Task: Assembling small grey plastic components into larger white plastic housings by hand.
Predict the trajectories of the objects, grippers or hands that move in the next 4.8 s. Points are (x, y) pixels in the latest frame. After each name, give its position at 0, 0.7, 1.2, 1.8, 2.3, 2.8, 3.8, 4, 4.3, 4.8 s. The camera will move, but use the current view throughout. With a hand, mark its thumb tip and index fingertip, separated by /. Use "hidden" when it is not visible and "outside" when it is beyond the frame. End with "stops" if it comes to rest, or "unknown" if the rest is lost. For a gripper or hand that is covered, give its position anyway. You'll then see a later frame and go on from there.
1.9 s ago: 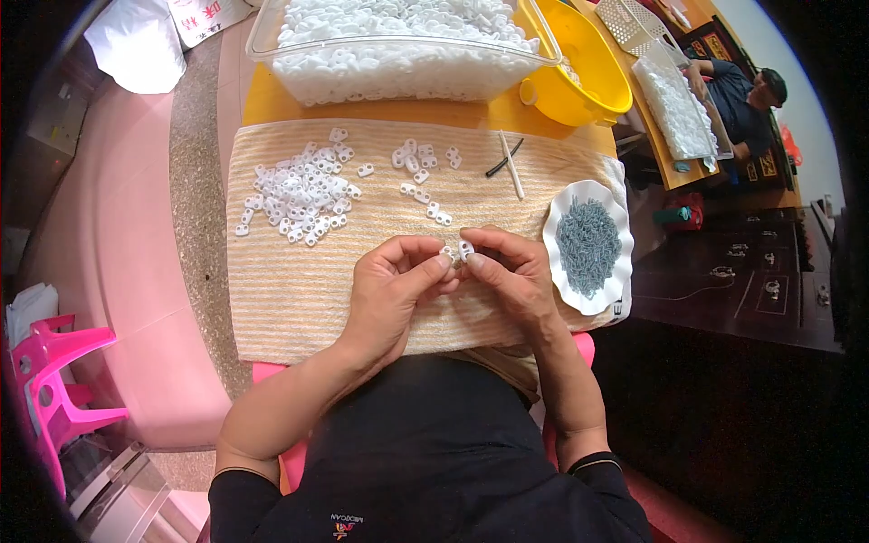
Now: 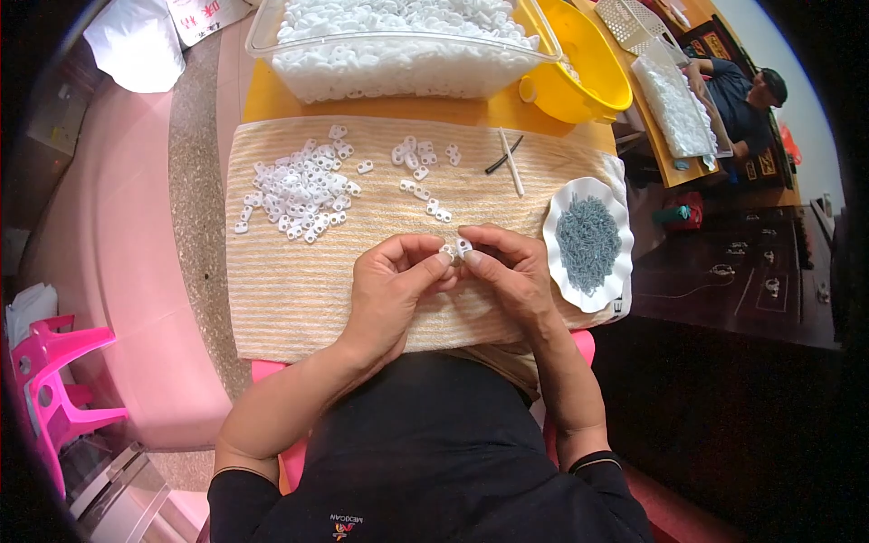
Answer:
white plastic housing half: (463, 247) (465, 252) (465, 256) (461, 261) (462, 261) (465, 256) (457, 265) (457, 267) hidden hidden
left hand: (443, 254)/(444, 245) (443, 259)/(443, 251) (443, 263)/(443, 252) (444, 267)/(444, 257) (448, 267)/(448, 257) (454, 266)/(452, 261) (457, 268)/(456, 255) (456, 267)/(459, 258) (455, 272)/(456, 264) (458, 277)/(462, 268)
right hand: (470, 258)/(460, 233) (470, 263)/(460, 240) (471, 267)/(459, 242) (464, 274)/(455, 246) (465, 273)/(455, 245) (473, 266)/(461, 248) (459, 286)/(457, 249) (462, 278)/(458, 247) (464, 284)/(459, 254) (469, 280)/(462, 256)

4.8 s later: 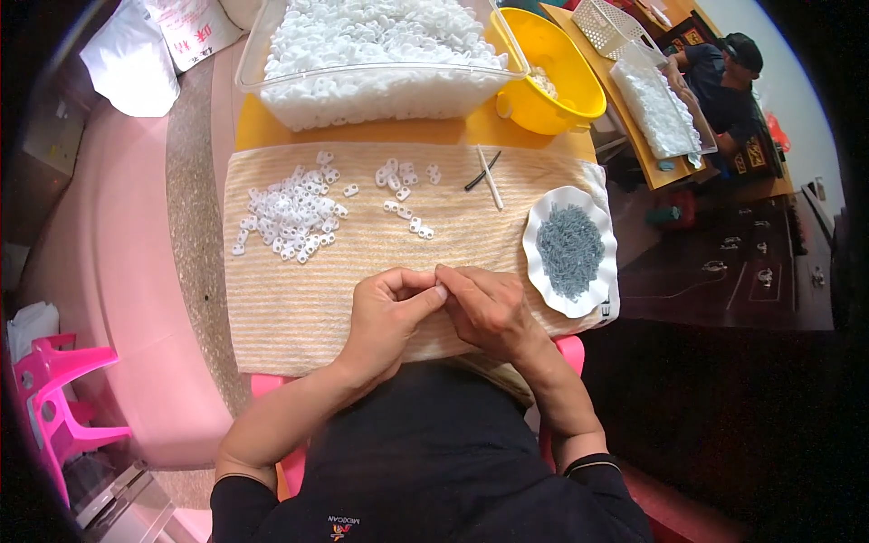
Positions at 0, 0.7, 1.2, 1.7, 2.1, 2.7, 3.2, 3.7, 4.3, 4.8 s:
white plastic housing half: hidden hidden hidden (437, 279) (441, 281) (445, 282) (449, 284) (444, 275) (479, 245) (602, 155)
white plastic housing half: hidden hidden hidden (440, 281) (444, 282) (448, 284) (452, 285) (448, 275) (481, 245) (604, 155)
left hand: (441, 290)/(445, 281) (437, 289)/(421, 263) (438, 290)/(422, 269) (438, 283)/(426, 270) (442, 289)/(433, 279) (438, 277)/(438, 272) (439, 279)/(447, 275) (434, 272)/(443, 266) (430, 269)/(436, 264) (438, 272)/(442, 270)
right hand: (453, 292)/(444, 270) (448, 293)/(437, 272) (449, 300)/(441, 276) (445, 290)/(448, 267) (450, 297)/(451, 283) (442, 289)/(445, 265) (446, 291)/(449, 272) (441, 286)/(446, 263) (479, 251)/(479, 236) (599, 158)/(601, 139)

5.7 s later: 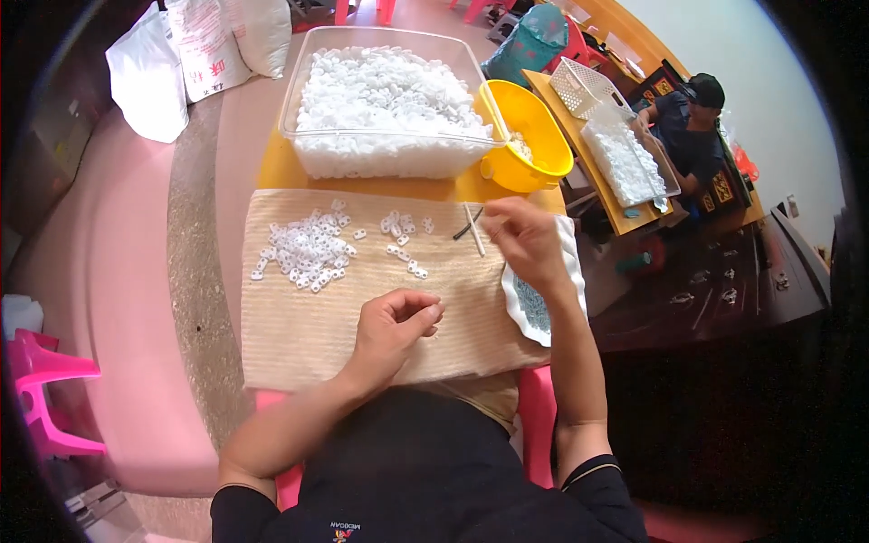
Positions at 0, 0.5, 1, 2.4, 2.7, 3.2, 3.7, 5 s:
white plastic housing half: (402, 240) (402, 240) (401, 240) (435, 304) (440, 310) (442, 311) (444, 319) hidden
small grey component: hidden hidden hidden hidden hidden hidden (549, 311) (475, 318)
left hand: (436, 307)/(438, 305) (437, 310)/(434, 309) (439, 312)/(434, 311) (425, 298)/(426, 293) (431, 306)/(433, 299) (439, 315)/(439, 307) (442, 319)/(443, 311) (452, 329)/(455, 321)
right hand: (489, 223)/(489, 210) (430, 263)/(429, 248) (411, 244)/(412, 237) (525, 311)/(528, 306) (536, 316)/(537, 306) (531, 311)/(532, 306) (542, 309)/(540, 300) (479, 326)/(481, 315)

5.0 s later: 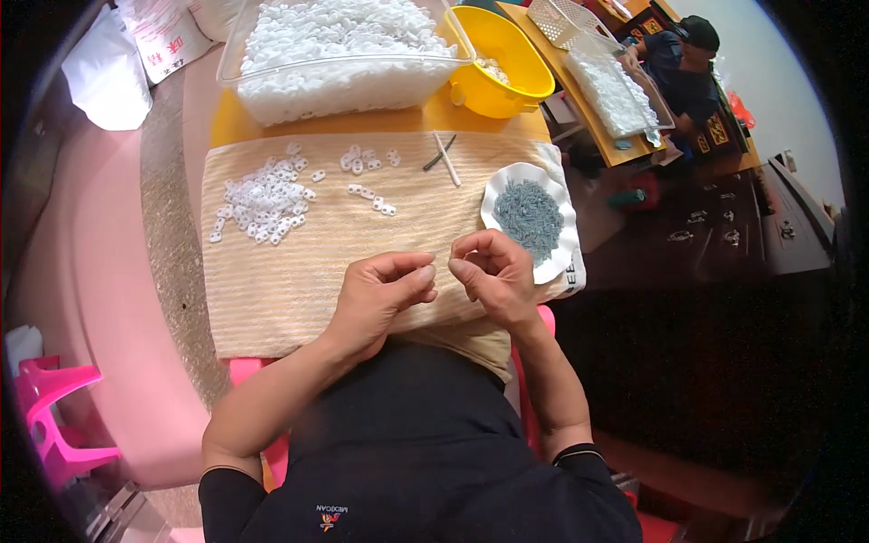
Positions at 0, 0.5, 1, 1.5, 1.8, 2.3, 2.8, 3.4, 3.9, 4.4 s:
small grey component: (452, 255) (435, 268) (434, 263) (428, 262) stops
right hand: (456, 264)/(459, 251) (440, 272)/(438, 264) (441, 265)/(438, 261) (436, 266)/(433, 265) (435, 266)/(433, 267) (432, 267)/(431, 269) (436, 264)/(431, 262) (433, 264)/(429, 270) (435, 261)/(427, 265) (440, 259)/(430, 256)

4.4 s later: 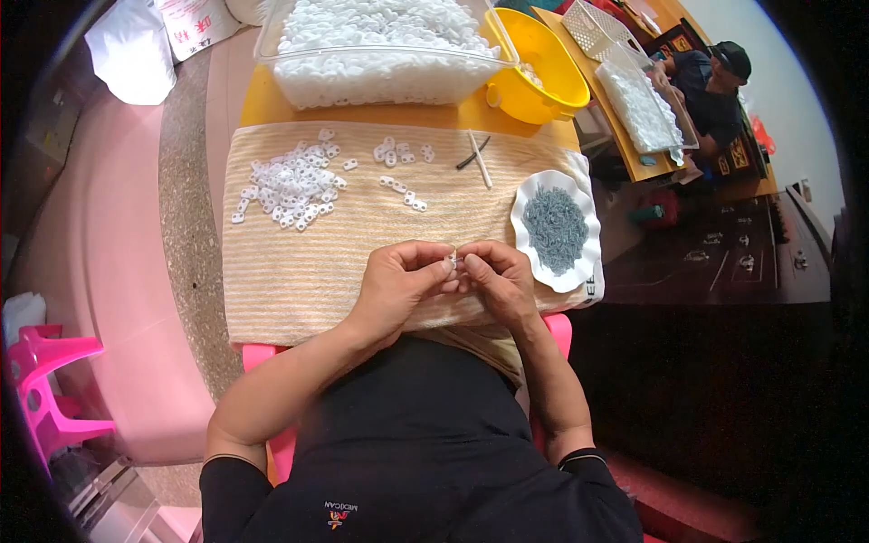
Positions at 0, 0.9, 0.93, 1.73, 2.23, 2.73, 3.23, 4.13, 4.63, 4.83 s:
white plastic housing half: (452, 259) hidden hidden (456, 264) (457, 266) (448, 256) (443, 251) (435, 243) stops
white plastic housing half: (388, 144) (388, 144) (388, 144) (403, 154) (412, 161) (454, 189) (443, 200) (448, 207) (450, 227) (452, 226)
left hand: (448, 263)/(452, 255) (453, 260)/(457, 251) (455, 261)/(458, 251) (457, 265)/(459, 252) (455, 265)/(459, 254) (446, 257)/(450, 248) (441, 250)/(443, 241) (434, 245)/(435, 237) (429, 240)/(432, 233) (428, 241)/(431, 233)
right hand: (468, 259)/(458, 255) (402, 180)/(401, 172) (390, 175)/(390, 167) (396, 165)/(398, 157) (399, 168)/(410, 161) (456, 191)/(452, 180) (456, 205)/(454, 195) (456, 217)/(448, 196) (453, 238)/(445, 217) (455, 238)/(447, 217)

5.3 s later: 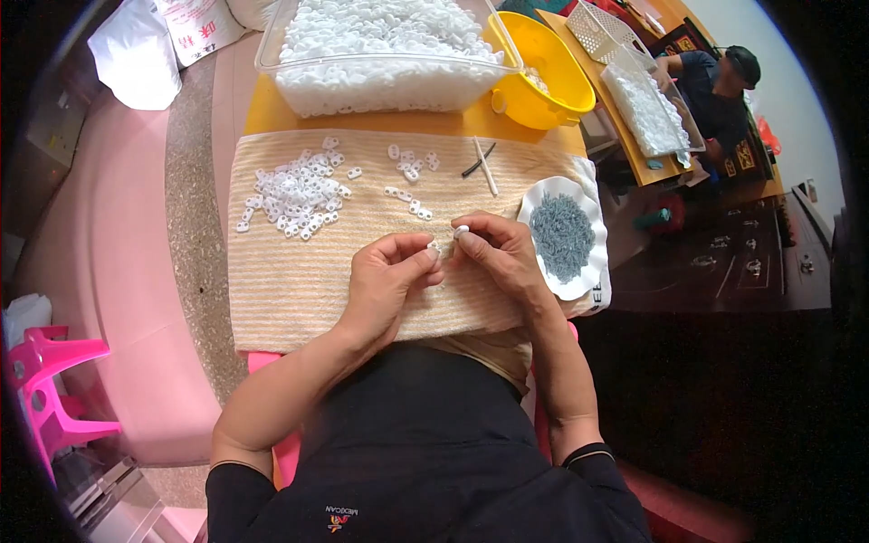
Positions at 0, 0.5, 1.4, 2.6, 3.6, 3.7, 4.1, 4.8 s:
white plastic housing half: (462, 231) (457, 236) (455, 243) (450, 250) stops
right hand: (462, 241)/(453, 228) (460, 246)/(450, 226) (460, 255)/(450, 234) (458, 259)/(447, 239) stops

